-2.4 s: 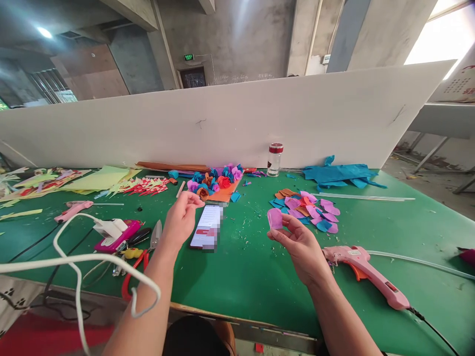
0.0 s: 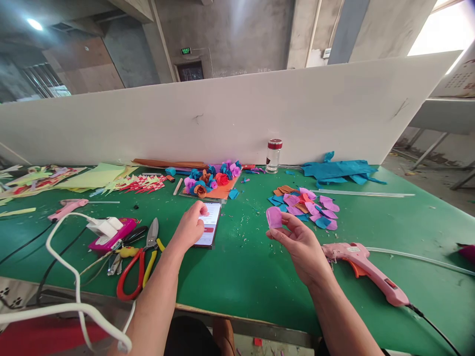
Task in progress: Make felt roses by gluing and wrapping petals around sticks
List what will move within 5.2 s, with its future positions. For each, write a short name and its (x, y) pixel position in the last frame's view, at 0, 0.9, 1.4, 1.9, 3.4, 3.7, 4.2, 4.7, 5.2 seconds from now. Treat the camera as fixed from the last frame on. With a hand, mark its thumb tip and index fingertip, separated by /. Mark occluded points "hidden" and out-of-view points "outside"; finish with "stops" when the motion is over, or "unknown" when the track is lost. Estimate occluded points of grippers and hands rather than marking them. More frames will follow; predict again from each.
pink felt petal on a thin stick: (274, 217) (274, 216) (273, 217) (301, 212) (303, 215) stops
left hand: (197, 225)/(205, 214) (200, 229)/(207, 219) (201, 220)/(207, 213) (272, 229)/(276, 233) (283, 231)/(283, 237) (288, 234)/(288, 241) (289, 235)/(288, 242) (290, 236)/(290, 244) (290, 236)/(290, 245)
right hand: (271, 228)/(273, 215) (272, 228)/(274, 215) (271, 229)/(273, 215) (299, 225)/(304, 208) (300, 230)/(303, 211) (303, 231)/(305, 211) (303, 232)/(306, 213) stops

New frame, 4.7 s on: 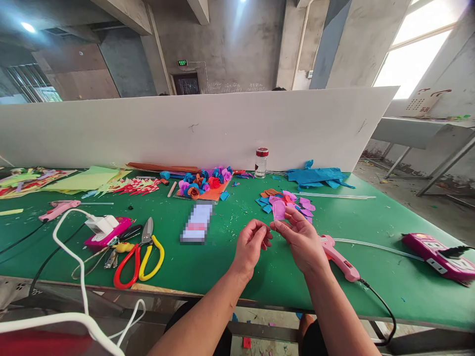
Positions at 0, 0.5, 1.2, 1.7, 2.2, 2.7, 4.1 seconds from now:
pink felt petal on a thin stick: (278, 210) (278, 211) (278, 211) (269, 210) (261, 215) (260, 217) (255, 216)
left hand: (268, 226)/(268, 234) (268, 226)/(269, 235) (259, 221)/(260, 228) (254, 216)/(256, 220) (257, 218)/(262, 222) (258, 220)/(261, 216) (254, 218)/(252, 219)
right hand: (276, 222)/(281, 209) (274, 221)/(280, 210) (273, 223)/(279, 210) (266, 223)/(271, 208) (261, 228)/(263, 211) (257, 230)/(261, 212) (252, 227)/(254, 229)

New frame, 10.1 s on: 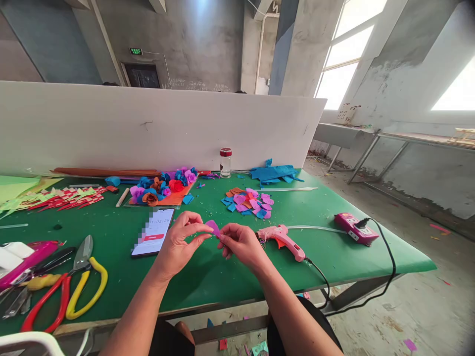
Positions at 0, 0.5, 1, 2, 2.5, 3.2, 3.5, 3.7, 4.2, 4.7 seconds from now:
left hand: (209, 234)/(214, 231) (204, 231)/(206, 228) (214, 227)/(214, 232) (215, 226)/(215, 234) (207, 222)/(206, 222) (217, 228)/(215, 232) (218, 227)/(215, 231) (218, 226)/(214, 231) (216, 226)/(212, 231) (217, 226)/(218, 230)

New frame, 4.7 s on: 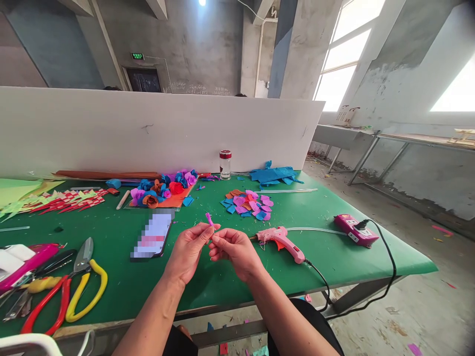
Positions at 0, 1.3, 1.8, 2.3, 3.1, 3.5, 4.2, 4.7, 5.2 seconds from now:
pink felt petal on a thin stick: (209, 221) (226, 241) (226, 242) (222, 242) (213, 243) (217, 244) (224, 244) (212, 226) (214, 224)
left hand: (216, 228)/(217, 232) (234, 252)/(218, 256) (233, 253)/(217, 256) (222, 248)/(215, 254) (220, 243)/(214, 252) (223, 245)/(216, 254) (232, 245)/(217, 254) (226, 234)/(214, 242) (212, 224)/(216, 233)
right hand: (213, 237)/(213, 242) (235, 228)/(230, 233) (234, 241)/(227, 245) (227, 236)/(222, 233) (216, 240)/(228, 247) (217, 245)/(223, 244) (222, 239)/(226, 242) (222, 239)/(221, 244) (217, 243)/(219, 248)

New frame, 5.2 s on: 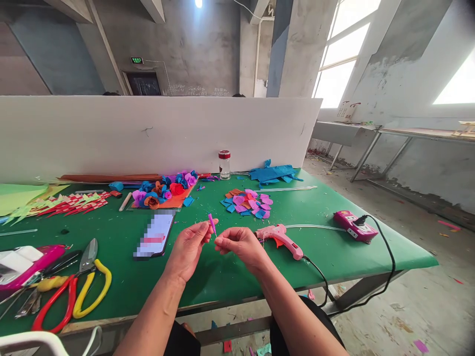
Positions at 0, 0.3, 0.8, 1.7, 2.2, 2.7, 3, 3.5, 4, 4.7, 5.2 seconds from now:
pink felt petal on a thin stick: (212, 222) (210, 226) (208, 224) (208, 222) (205, 225) (205, 228) (208, 222) (218, 235) (215, 240) (214, 237) (213, 235)
left hand: (210, 223)/(214, 232) (211, 225)/(213, 230) (216, 231)/(215, 237) (216, 230)/(216, 235) (211, 229)/(211, 232) (206, 225)/(207, 234) (205, 223)/(209, 229) (222, 238)/(222, 235) (219, 239)/(220, 240) (218, 241)/(219, 236) (214, 237)/(213, 241)

